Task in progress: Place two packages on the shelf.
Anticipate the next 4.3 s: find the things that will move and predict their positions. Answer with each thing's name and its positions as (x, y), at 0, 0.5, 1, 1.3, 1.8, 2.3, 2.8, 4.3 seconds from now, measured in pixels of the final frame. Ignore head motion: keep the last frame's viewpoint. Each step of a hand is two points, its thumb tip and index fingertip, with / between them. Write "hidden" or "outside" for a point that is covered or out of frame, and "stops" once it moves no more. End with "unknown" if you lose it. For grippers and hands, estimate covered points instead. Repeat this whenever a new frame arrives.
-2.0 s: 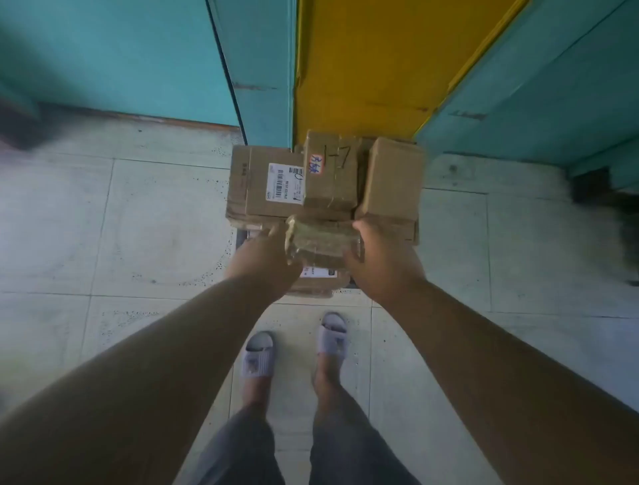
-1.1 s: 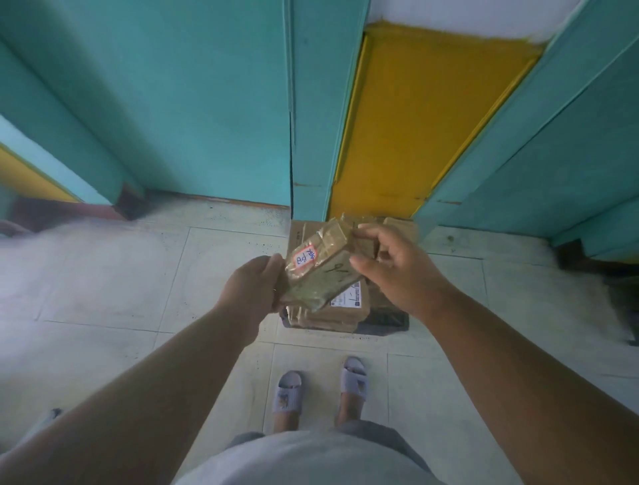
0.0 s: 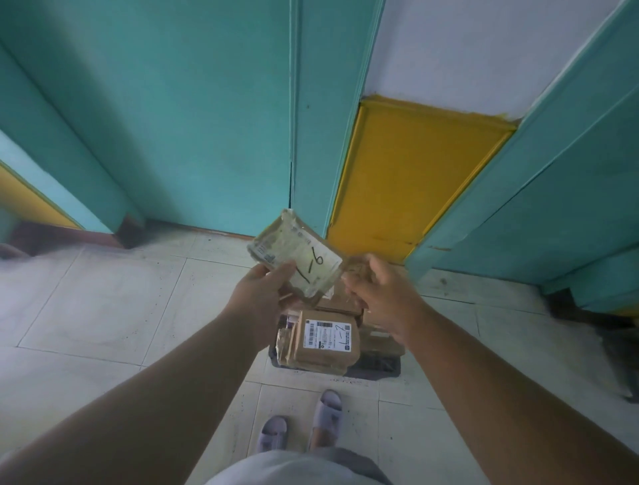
small taped parcel with yellowish 1-6 label: (297, 257) (278, 261) (263, 265) (261, 271) (256, 266) (305, 268) (583, 369) outside
small taped brown box marked 1-7: (349, 270) (349, 270) (345, 267) (341, 268) (324, 268) (381, 276) outside outside
left hand: (292, 269)/(294, 265) (271, 258)/(279, 254) (259, 257)/(264, 259) (255, 263)/(261, 264) (252, 257)/(257, 257) (297, 255)/(311, 253) (589, 358)/(601, 355) outside
right hand: (344, 273)/(347, 262) (337, 275)/(352, 267) (336, 279)/(344, 276) (327, 279)/(358, 269) (312, 276)/(348, 264) (382, 282)/(407, 272) outside outside

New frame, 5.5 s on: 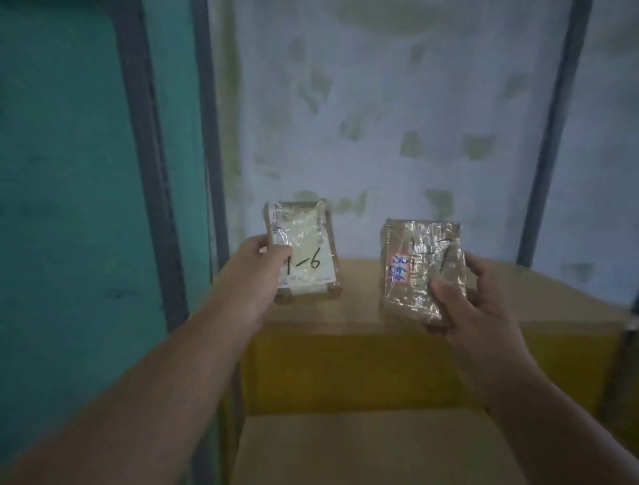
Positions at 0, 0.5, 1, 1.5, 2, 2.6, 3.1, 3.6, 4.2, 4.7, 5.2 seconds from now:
small taped parcel with yellowish 1-6 label: (303, 250) (268, 267) (260, 284) (260, 284) hidden hidden hidden hidden hidden hidden hidden
small taped brown box marked 1-7: (422, 270) (350, 257) (323, 261) (257, 469) (277, 475) (250, 484) outside outside hidden hidden hidden
left hand: (294, 247)/(290, 241) (253, 254)/(239, 264) (261, 249)/(258, 241) (200, 460)/(205, 429) outside outside outside outside unknown
right hand: (433, 282)/(447, 253) (358, 263)/(373, 240) (330, 269)/(349, 239) (269, 481)/(291, 422) (283, 477)/(293, 451) (254, 480)/(269, 477) outside outside unknown

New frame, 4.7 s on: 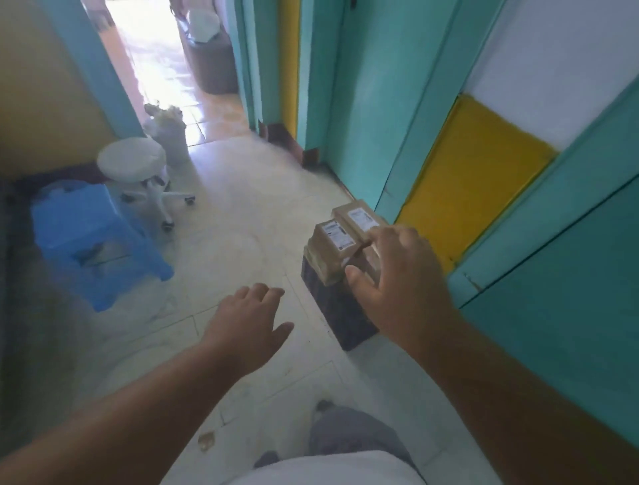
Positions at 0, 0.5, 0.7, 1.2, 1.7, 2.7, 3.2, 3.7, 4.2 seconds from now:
brown box with white and red 1-6 label: (394, 242) (394, 242) (394, 242) (394, 242) (396, 236) (386, 144) (378, 152) (375, 188) (370, 186)
left hand: (295, 318)/(283, 282) (339, 193)/(338, 177) (356, 190)/(360, 178) (373, 212)/(377, 209) (387, 225)/(386, 228) (372, 127)/(375, 136) (366, 143)/(372, 147) (367, 183)/(375, 184) (368, 172)/(367, 189)
right hand: (347, 267)/(370, 240) (393, 158)/(412, 144) (406, 160)/(427, 153) (403, 208)/(421, 207) (416, 232)/(423, 228) (398, 117)/(406, 115) (416, 152)/(414, 160) (379, 242)/(398, 258) (376, 247)/(402, 263)

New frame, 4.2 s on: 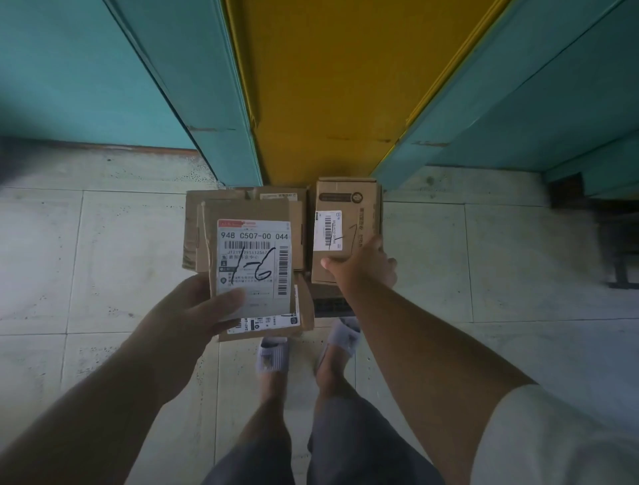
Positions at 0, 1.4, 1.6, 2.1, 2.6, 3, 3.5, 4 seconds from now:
brown box with white and red 1-6 label: (250, 259) outside outside outside hidden hidden hidden hidden
long brown box with black printed logo: (346, 229) outside outside outside hidden hidden hidden hidden
left hand: (254, 307)/(257, 277) outside outside outside unknown
right hand: (324, 261)/(374, 239) outside outside unknown

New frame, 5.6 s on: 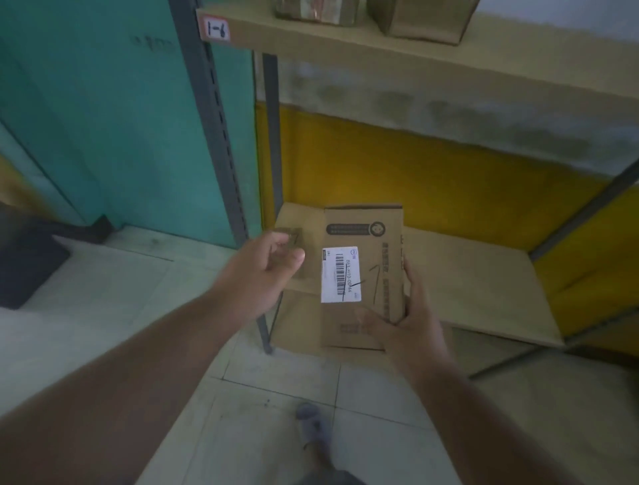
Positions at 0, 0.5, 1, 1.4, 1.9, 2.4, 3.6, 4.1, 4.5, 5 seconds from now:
long brown box with black printed logo: (363, 278) (343, 241) (334, 248) (334, 256) (334, 256) hidden hidden hidden hidden hidden
left hand: (302, 249)/(290, 237) (305, 287)/(294, 272) (295, 297)/(285, 278) (220, 324)/(216, 299) outside outside outside outside outside outside
right hand: (358, 317)/(401, 257) (343, 256)/(365, 230) (338, 263)/(359, 255) (278, 288)/(299, 261) outside outside outside outside outside outside

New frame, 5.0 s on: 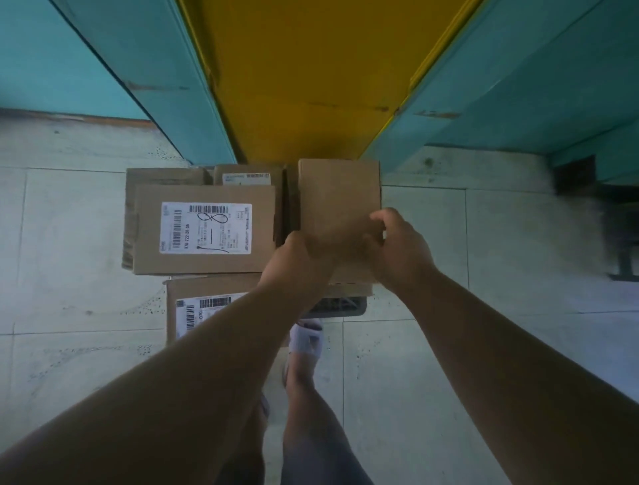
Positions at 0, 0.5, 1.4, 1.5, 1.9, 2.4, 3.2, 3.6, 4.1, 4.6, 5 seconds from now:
flat brown 1-8 box with small corner sticker: (339, 218) (303, 217) outside outside outside outside (76, 244) (100, 261) (107, 267) (91, 265) outside
flat brown box with white 1-8 label: (206, 229) (206, 229) (206, 229) (206, 229) (206, 229) (206, 229) (212, 230) (221, 229) (220, 231) (207, 225) (159, 218)
left hand: (328, 252)/(309, 240) (265, 335)/(238, 238) unknown
right hand: (370, 234)/(373, 217) (427, 232)/(374, 223) unknown

